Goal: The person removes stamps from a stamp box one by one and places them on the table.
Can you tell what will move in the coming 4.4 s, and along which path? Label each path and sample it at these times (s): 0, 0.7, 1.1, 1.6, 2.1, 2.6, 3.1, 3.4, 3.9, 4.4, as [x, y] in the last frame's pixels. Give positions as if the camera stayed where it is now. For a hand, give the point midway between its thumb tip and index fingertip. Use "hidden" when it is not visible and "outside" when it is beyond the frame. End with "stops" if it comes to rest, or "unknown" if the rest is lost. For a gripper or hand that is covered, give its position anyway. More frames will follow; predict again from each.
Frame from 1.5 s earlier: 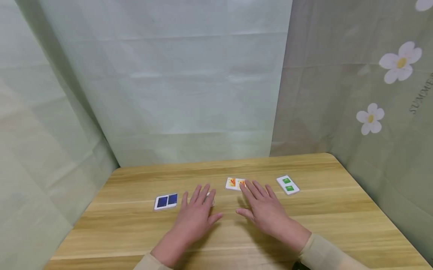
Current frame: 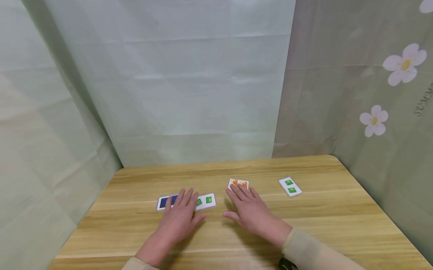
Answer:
white stamp box base: [204, 202] [204, 202] [204, 202] [205, 202] [204, 203] [207, 204] [213, 206] [217, 208] [224, 210] [230, 212]
clear plastic lid: [204, 201] [204, 201] [204, 201] [205, 201] [204, 202] [207, 203] [213, 205] [217, 207] [224, 209] [230, 211]
green stamp: [209, 200] [209, 200] [209, 200] [209, 200] [209, 200] [212, 202] [217, 204] [222, 206] [229, 208] [235, 210]
green stamp: [199, 202] [199, 202] [199, 202] [199, 202] [199, 203] [202, 204] [207, 205] [211, 206] [219, 209] [224, 210]
right hand: [218, 202] [213, 204] [209, 206] [204, 211] [204, 213] [208, 216] [213, 220] [218, 221] [226, 224] [233, 225]

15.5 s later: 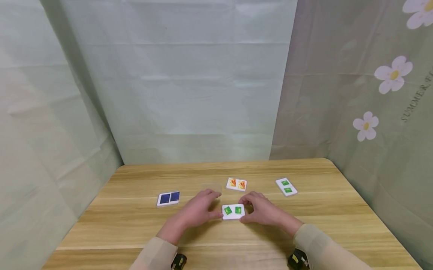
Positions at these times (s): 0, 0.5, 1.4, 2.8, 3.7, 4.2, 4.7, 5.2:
green stamp: [238, 210] [238, 210] [238, 210] [238, 208] [241, 204] [254, 196] [263, 192] [268, 191]
left hand: [215, 205] [215, 210] [218, 215] stops
right hand: [232, 215] [232, 215] [232, 214] [232, 210] [235, 203] [248, 194] [256, 191] [261, 190]

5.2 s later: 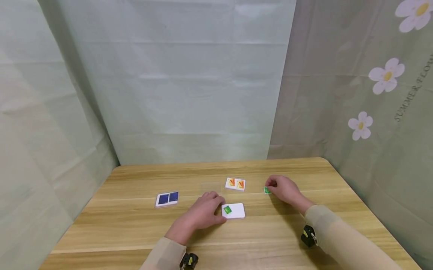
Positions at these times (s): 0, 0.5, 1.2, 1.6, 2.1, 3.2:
right hand: [260, 189] [263, 189] [255, 190] [240, 200] [229, 207] [220, 208]

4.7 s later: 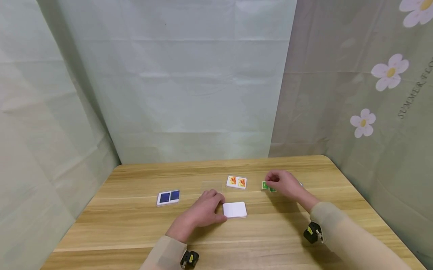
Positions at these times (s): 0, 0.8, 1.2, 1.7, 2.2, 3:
green stamp: [265, 185] [280, 183] [284, 186] [284, 188] [284, 189] hidden
right hand: [259, 184] [274, 182] [276, 184] [276, 187] [277, 187] [267, 190]

